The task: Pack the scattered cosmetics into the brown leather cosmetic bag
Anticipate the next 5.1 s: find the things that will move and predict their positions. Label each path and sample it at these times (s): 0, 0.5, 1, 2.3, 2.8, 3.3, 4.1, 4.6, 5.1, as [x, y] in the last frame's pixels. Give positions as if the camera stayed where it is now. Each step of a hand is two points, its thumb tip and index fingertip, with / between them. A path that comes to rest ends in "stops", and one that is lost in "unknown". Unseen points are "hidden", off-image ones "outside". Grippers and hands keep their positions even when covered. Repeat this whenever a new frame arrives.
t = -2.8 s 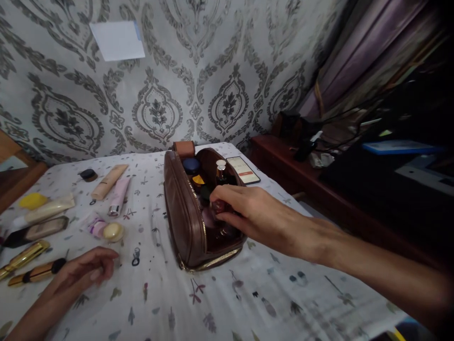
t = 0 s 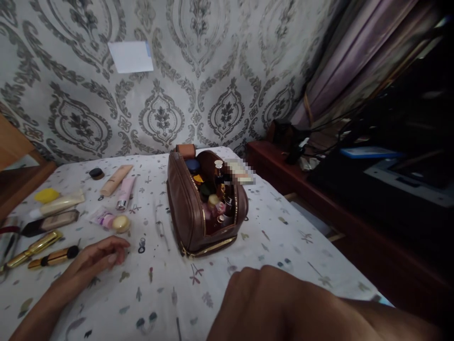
small jar with bright yellow lid: [47, 196] [47, 196] [47, 196] [47, 196] [47, 196] [50, 193] [66, 185] [79, 193] [117, 233]
left hand: [118, 250]/[128, 246] [118, 252]/[128, 245] [108, 252]/[125, 243] [112, 227]/[112, 223] [67, 214]/[62, 210] [56, 195]/[48, 192] [74, 189]/[69, 182] [86, 194]/[82, 186] [121, 238]/[126, 220]

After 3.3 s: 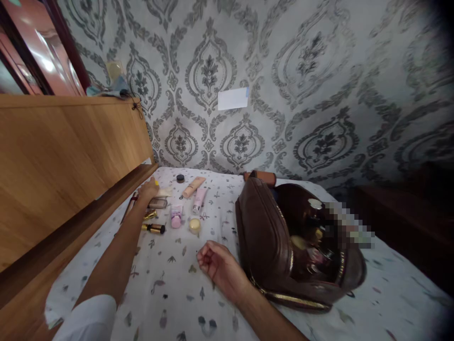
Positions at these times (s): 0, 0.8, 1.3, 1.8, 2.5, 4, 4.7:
small jar with bright yellow lid: [156, 184] [165, 182] [175, 190] [198, 231] [201, 239] [204, 250] [207, 249]
left hand: [159, 186]/[155, 183] [168, 185]/[166, 180] [180, 192]/[177, 186] [201, 237]/[205, 224] [205, 249]/[204, 232] [200, 253]/[199, 249] [201, 253]/[205, 241]
right hand: [208, 242]/[204, 254] [208, 242]/[205, 254] [211, 244]/[205, 252] [208, 243]/[205, 239] [208, 233]/[198, 237] [195, 256]/[198, 241] [202, 258]/[206, 242]

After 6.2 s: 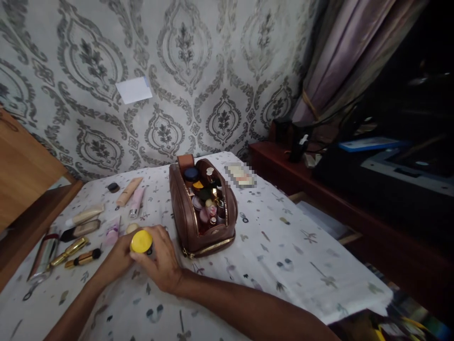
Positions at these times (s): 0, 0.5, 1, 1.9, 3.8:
small jar with bright yellow lid: [142, 243] [131, 248] [131, 226] [158, 190] [193, 172]
right hand: [132, 253]/[138, 232] [121, 262]/[126, 241] [118, 241]/[128, 224] [155, 188]/[163, 184] [197, 176]/[192, 170]

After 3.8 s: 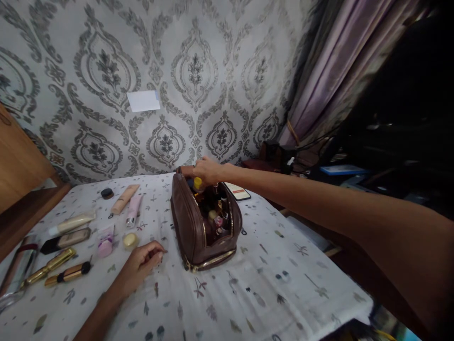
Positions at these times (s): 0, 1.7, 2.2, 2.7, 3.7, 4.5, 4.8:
left hand: [164, 251]/[163, 259] [165, 253]/[163, 260] [164, 254]/[162, 259] [160, 255]/[161, 259] [133, 240]/[128, 238] [122, 231]/[122, 229] [104, 202]/[103, 200]
right hand: [202, 187]/[196, 180] [170, 193]/[178, 198] unknown

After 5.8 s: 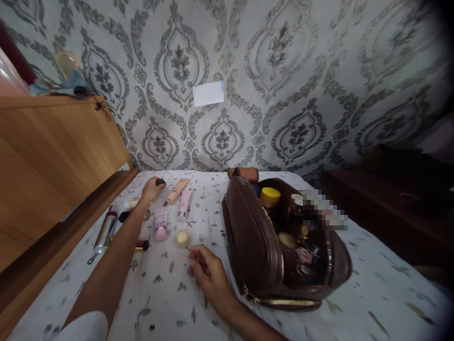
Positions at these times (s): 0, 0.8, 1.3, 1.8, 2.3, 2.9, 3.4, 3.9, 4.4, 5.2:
small jar with black lid: [160, 183] [191, 236] [195, 246] [193, 248] [193, 246] [194, 247] [194, 248] [197, 246] [191, 247] [192, 267]
left hand: [163, 185]/[162, 182] [190, 236]/[188, 229] [190, 241]/[192, 242] [188, 244]/[195, 232] [189, 244]/[195, 235] [188, 247]/[196, 235] [189, 246]/[195, 238] [193, 253]/[195, 239] [192, 253]/[195, 241] [185, 273]/[190, 258]
right hand: [192, 262]/[187, 254] [189, 258]/[198, 232] [189, 258]/[194, 241] [186, 260]/[195, 240] [187, 259]/[196, 243] [189, 258]/[197, 242] [188, 260]/[195, 243] [199, 255]/[197, 247] [191, 260]/[196, 246] [187, 285]/[181, 255]

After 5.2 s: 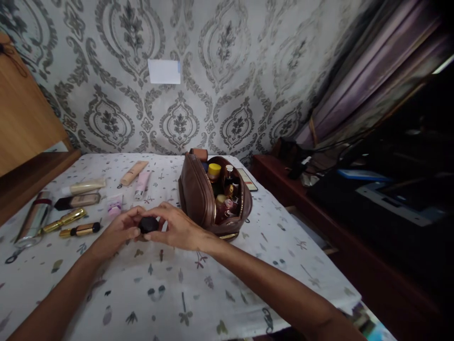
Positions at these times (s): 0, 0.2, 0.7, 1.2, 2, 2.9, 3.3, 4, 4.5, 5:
small jar with black lid: [148, 225] [149, 230] [152, 224] [149, 221] [152, 220] [158, 211] [174, 189] [216, 166] [214, 172] [215, 171]
left hand: [141, 230]/[147, 221] [142, 234]/[148, 226] [143, 240]/[154, 220] [138, 226]/[152, 217] [145, 232]/[157, 215] [154, 235]/[162, 230] [158, 233]/[164, 229] [161, 231]/[165, 232] stops
right hand: [144, 239]/[137, 218] [150, 243]/[137, 230] [151, 236]/[140, 219] [151, 234]/[144, 213] [156, 229]/[149, 213] [160, 223]/[158, 206] [177, 200]/[175, 181] [215, 169]/[215, 162] [218, 182]/[215, 173] [220, 186]/[213, 177]

